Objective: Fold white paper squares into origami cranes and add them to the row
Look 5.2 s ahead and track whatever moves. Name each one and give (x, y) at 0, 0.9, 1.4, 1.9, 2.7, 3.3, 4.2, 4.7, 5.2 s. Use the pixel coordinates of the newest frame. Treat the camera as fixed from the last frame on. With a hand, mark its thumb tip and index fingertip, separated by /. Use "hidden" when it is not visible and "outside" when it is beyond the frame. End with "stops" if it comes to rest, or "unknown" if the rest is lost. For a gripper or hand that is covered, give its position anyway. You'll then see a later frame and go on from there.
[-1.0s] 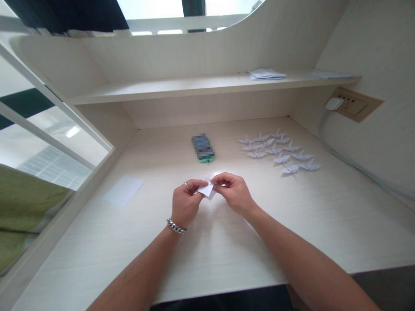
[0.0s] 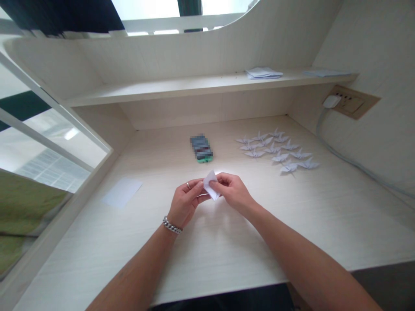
partly folded white origami paper: (211, 184) (212, 186) (212, 187) (210, 187) (211, 195) (213, 202) stops
left hand: (204, 183)/(207, 181) (209, 186)/(210, 183) (207, 185)/(206, 183) (208, 185)/(207, 185) (212, 191)/(210, 192) (215, 197)/(212, 199) stops
right hand: (209, 183)/(208, 185) (210, 184)/(210, 186) (210, 182)/(205, 183) (208, 181)/(203, 186) (211, 185)/(207, 182) (214, 182)/(213, 177) stops

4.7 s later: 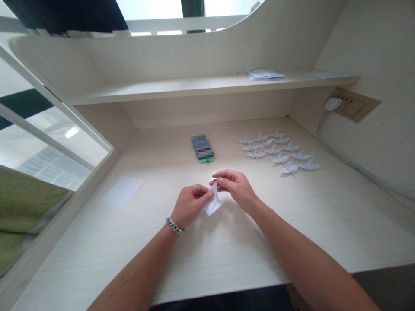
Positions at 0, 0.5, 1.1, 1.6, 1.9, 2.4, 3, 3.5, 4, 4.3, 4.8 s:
partly folded white origami paper: (213, 200) (214, 201) (210, 186) (210, 186) (209, 186) (211, 189) (210, 191) (210, 190) (211, 182) (214, 188) (214, 188)
left hand: (215, 194)/(213, 198) (216, 194)/(214, 199) (211, 189)/(210, 184) (216, 192)/(210, 182) (218, 200)/(212, 184) (209, 188)/(207, 185) (209, 188)/(205, 183) (208, 187)/(202, 180) (210, 186)/(208, 189) (210, 187)/(207, 191) (209, 190)/(207, 193)
right hand: (215, 181)/(213, 178) (213, 182)/(212, 177) (211, 186)/(211, 185) (210, 185)/(212, 183) (210, 184)/(213, 182) (211, 186)/(211, 183) (212, 189)/(213, 185) (210, 187)/(215, 182) (211, 188)/(214, 182) (211, 185)/(213, 189) (213, 185)/(215, 188)

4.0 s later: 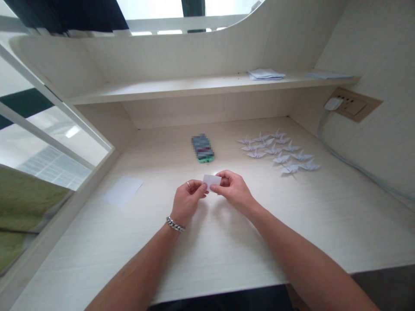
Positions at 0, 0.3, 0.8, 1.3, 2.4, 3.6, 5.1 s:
partly folded white origami paper: (211, 181) (214, 188) (214, 188) (211, 187) (206, 184) (206, 184) (205, 191)
left hand: (210, 186)/(208, 188) (210, 187)/(207, 190) (209, 190)/(207, 193) (199, 179)/(199, 184) (207, 184)/(205, 181) (207, 184)/(205, 181) (212, 195)/(208, 177)
right hand: (211, 187)/(214, 181) (211, 185)/(213, 188) (212, 185)/(214, 188) (214, 184)/(212, 187) (210, 187)/(205, 182) (209, 187)/(204, 183) (211, 184)/(209, 182)

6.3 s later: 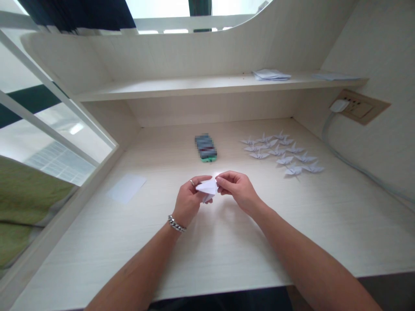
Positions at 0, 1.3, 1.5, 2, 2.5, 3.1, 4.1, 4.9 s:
partly folded white origami paper: (207, 188) (207, 187) (207, 187) (207, 189) (210, 188) (210, 187) (203, 179) (203, 180)
left hand: (212, 185)/(211, 180) (210, 185)/(210, 178) (211, 185)/(210, 180) (214, 188)/(213, 182) (216, 190)/(213, 179) (214, 187)/(211, 181) (208, 179)/(196, 176) (207, 180)/(197, 176)
right hand: (216, 179)/(215, 181) (215, 182)/(210, 181) (213, 185)/(210, 182) (212, 190)/(210, 184) (213, 184)/(210, 182) (213, 184)/(211, 180) (212, 184)/(211, 183) (209, 184)/(208, 185)

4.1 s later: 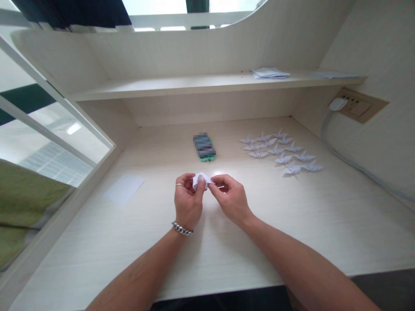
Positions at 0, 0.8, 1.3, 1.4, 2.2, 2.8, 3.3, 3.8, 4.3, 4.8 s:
partly folded white origami paper: (202, 180) (202, 180) (199, 181) (199, 181) (198, 182) (199, 183) (200, 185) (207, 189) stops
left hand: (206, 179)/(194, 176) (205, 180)/(195, 176) (203, 178)/(193, 175) (203, 178)/(194, 175) (200, 183)/(194, 174) (204, 180)/(196, 175) (202, 186)/(198, 176) (212, 189)/(209, 180) (212, 190)/(211, 185) (212, 185)/(211, 188)
right hand: (211, 184)/(210, 183) (208, 184)/(207, 185) (206, 189)/(207, 187) (209, 182)/(207, 189) (208, 188)/(208, 193) (208, 191)/(209, 197) (209, 194)/(209, 202) (213, 187)/(212, 180) (214, 188)/(212, 183) (212, 186)/(211, 188)

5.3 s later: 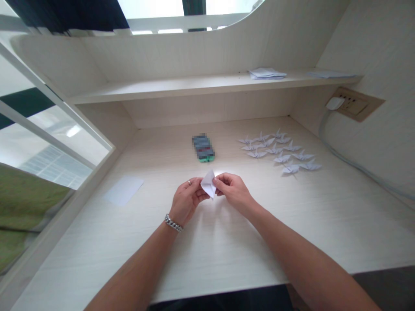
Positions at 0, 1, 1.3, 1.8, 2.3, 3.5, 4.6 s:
partly folded white origami paper: (209, 184) (210, 187) (209, 187) (210, 189) (212, 193) (210, 190) (211, 183)
left hand: (203, 179)/(207, 183) (209, 184)/(208, 186) (210, 184)/(209, 186) (210, 185)/(208, 189) (214, 190)/(211, 193) (212, 186)/(211, 191) (212, 187)/(206, 180)

